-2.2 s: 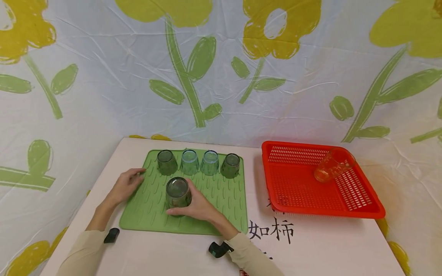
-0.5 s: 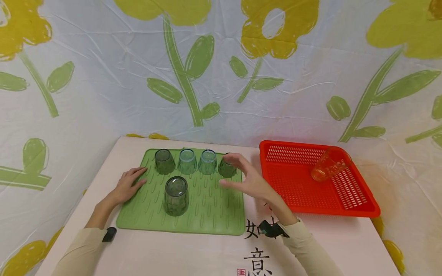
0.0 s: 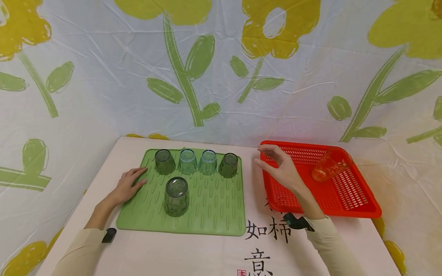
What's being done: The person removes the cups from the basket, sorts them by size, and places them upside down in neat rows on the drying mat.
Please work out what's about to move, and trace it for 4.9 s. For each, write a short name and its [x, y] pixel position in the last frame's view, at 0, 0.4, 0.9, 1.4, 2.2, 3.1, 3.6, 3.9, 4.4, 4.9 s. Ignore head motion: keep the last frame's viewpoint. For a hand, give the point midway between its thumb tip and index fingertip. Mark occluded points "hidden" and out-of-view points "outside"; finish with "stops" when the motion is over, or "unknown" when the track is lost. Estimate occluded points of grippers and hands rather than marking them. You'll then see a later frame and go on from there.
tall yellow transparent cup: [331, 165] [331, 165] [331, 165] [331, 165] [331, 165] [331, 163] [329, 159] [324, 158] [313, 158] [304, 160]
left hand: [145, 176] [145, 176] [145, 176] [146, 175] [146, 176] [146, 176] [146, 176] [146, 176] [146, 175] [147, 165]
right hand: [259, 156] [283, 146] [305, 144] [329, 144] [341, 155] [336, 152] [335, 149] [330, 147] [319, 148] [307, 151]

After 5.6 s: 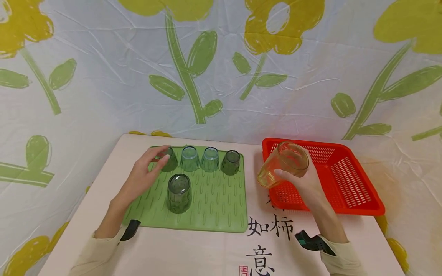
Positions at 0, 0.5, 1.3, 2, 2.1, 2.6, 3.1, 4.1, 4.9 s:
tall yellow transparent cup: [282, 165] [263, 169] [243, 177] [236, 180] [236, 180] [233, 181] [230, 189] [228, 194] [227, 194]
left hand: [168, 153] [194, 159] [230, 182] [229, 188] [228, 187] [222, 180] [235, 181] [235, 187] [231, 187]
right hand: [284, 157] [266, 163] [244, 171] [244, 171] [247, 170] [243, 182] [230, 191] [223, 195] [224, 195]

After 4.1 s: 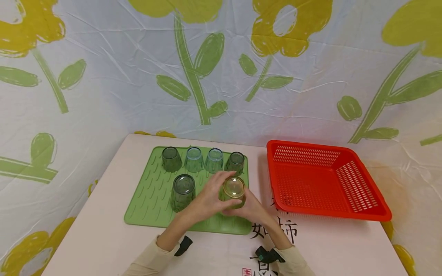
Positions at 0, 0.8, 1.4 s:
left hand: [240, 188] [236, 188] [231, 180]
right hand: [227, 196] [228, 196] [241, 187]

